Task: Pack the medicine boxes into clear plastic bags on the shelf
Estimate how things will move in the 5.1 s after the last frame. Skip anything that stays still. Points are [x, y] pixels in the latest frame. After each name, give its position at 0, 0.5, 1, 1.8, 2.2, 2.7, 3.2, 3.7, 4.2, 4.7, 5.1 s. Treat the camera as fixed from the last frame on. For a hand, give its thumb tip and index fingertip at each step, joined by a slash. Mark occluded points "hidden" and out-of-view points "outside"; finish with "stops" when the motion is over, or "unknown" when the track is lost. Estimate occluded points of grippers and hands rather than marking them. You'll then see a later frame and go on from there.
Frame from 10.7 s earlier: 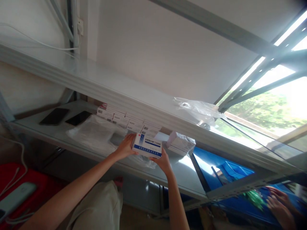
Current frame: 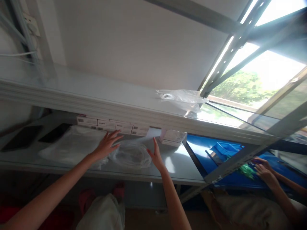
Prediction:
empty clear plastic bag: [131, 155] [132, 158] [136, 160] [132, 157] [134, 158] [132, 156] [131, 166] [133, 165] [131, 158] [135, 160] [135, 157]
left hand: [119, 143]/[122, 136] [114, 151]/[118, 149] [124, 149]/[128, 141] [119, 159]/[119, 156] [122, 160]/[122, 159] [109, 152]/[110, 156] [112, 164]/[111, 168] [112, 168]/[111, 172] [106, 162]/[107, 163] [105, 145]/[103, 144] [112, 137]/[111, 136]
right hand: [147, 148]/[153, 138] [148, 155]/[149, 151] [115, 156]/[117, 148] [133, 157]/[129, 151] [136, 157]/[131, 152] [160, 157]/[158, 153] [143, 160]/[142, 157] [142, 160]/[140, 160] [158, 158]/[158, 153] [170, 151]/[171, 146] [171, 139]/[171, 141]

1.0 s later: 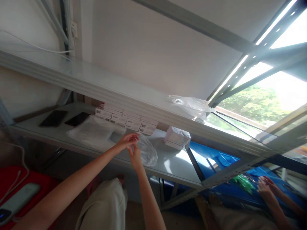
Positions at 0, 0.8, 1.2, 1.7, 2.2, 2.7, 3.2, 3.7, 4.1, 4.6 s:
empty clear plastic bag: [145, 151] [142, 148] [144, 149] [141, 147] [139, 156] [141, 155] [140, 150] [146, 150] [145, 148] [140, 144]
left hand: [136, 140]/[139, 135] [131, 148]/[131, 146] [133, 149]/[133, 148] [122, 141]/[123, 144] [124, 151]/[123, 154] [123, 155]/[121, 158] [119, 149]/[119, 150] [124, 133]/[121, 133] [129, 128]/[127, 128] [128, 129]/[126, 127]
right hand: [128, 145]/[129, 139] [143, 147]/[139, 143] [146, 148]/[141, 144] [166, 153]/[163, 150] [151, 153]/[149, 150] [150, 152]/[147, 152] [164, 153]/[164, 150] [176, 147]/[177, 145] [177, 139]/[177, 141] [143, 156]/[150, 144]

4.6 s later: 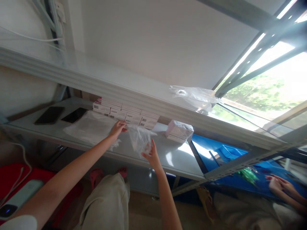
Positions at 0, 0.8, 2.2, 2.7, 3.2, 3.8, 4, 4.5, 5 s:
empty clear plastic bag: [141, 139] [136, 141] [143, 146] [139, 145] [137, 145] [149, 149] [149, 149] [145, 148] [145, 148]
left hand: [127, 124]/[125, 123] [132, 147]/[129, 150] [127, 149]/[123, 154] [130, 153]/[125, 154] [130, 151]/[124, 154] [132, 142]/[136, 140] [135, 142]/[138, 137] stops
right hand: [144, 152]/[151, 139] [143, 152]/[148, 143] [169, 165]/[167, 158] unknown

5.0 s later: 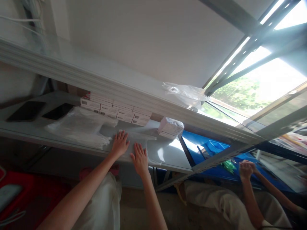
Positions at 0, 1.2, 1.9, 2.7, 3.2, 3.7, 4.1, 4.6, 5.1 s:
empty clear plastic bag: [137, 146] [131, 147] [133, 154] [126, 160] [116, 145] [80, 127] [76, 127] [75, 127] [85, 129]
left hand: [129, 141]/[127, 134] [112, 160]/[111, 167] [114, 158]/[118, 168] [113, 163]/[113, 168] [96, 149]/[100, 148] [53, 127]/[54, 124] [50, 128]/[48, 125] [70, 123]/[77, 113] [81, 125]/[80, 118]
right hand: [133, 153]/[136, 143] [132, 132]/[132, 128] [130, 137]/[130, 135] unknown

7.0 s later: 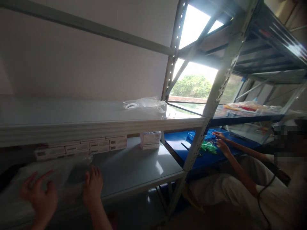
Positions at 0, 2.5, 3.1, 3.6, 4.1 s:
medicine boxes wrapped in clear bag: [151, 137] [116, 167] [112, 171] [113, 171] [107, 172]
left hand: [63, 177]/[63, 164] [110, 177]/[101, 160] [102, 167]/[105, 169] [105, 167]/[107, 166] [77, 187]/[84, 174]
right hand: [88, 175]/[92, 167] [127, 164]/[130, 155] [120, 159]/[119, 161] [121, 158]/[120, 159] [127, 161]/[126, 156]

